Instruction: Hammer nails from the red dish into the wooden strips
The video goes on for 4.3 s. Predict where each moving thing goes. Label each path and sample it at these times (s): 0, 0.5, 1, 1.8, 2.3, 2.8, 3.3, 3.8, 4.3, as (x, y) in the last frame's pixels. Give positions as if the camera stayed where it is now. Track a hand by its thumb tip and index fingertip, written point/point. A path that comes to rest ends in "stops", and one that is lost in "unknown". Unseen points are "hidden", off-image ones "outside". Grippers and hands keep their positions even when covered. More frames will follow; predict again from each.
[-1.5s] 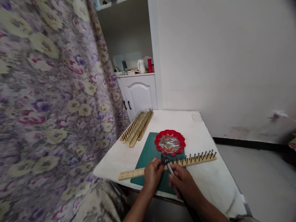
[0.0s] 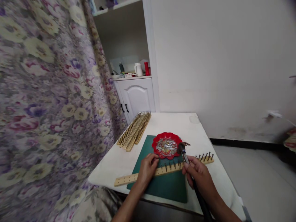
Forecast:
claw hammer with black handle: (190, 168) (190, 168) (190, 168) (189, 170) (189, 173) (187, 175) (183, 177) (175, 183) (173, 184)
metal nail: hidden hidden hidden (163, 148) (160, 168) (160, 169) (162, 170) stops
left hand: (157, 160)/(160, 160) (168, 154)/(168, 155) (169, 150)/(168, 152) (165, 149)/(164, 148) (162, 169)/(161, 170) (161, 169)/(162, 170) (162, 169)/(163, 171) (162, 171)/(163, 173) (161, 172)/(163, 174)
right hand: (184, 162)/(183, 161) (184, 162)/(183, 161) (184, 163)/(183, 162) (181, 164)/(181, 160) (181, 168)/(181, 164) (179, 170)/(179, 164) (176, 173)/(176, 168) (170, 182)/(169, 177) (169, 185)/(168, 181)

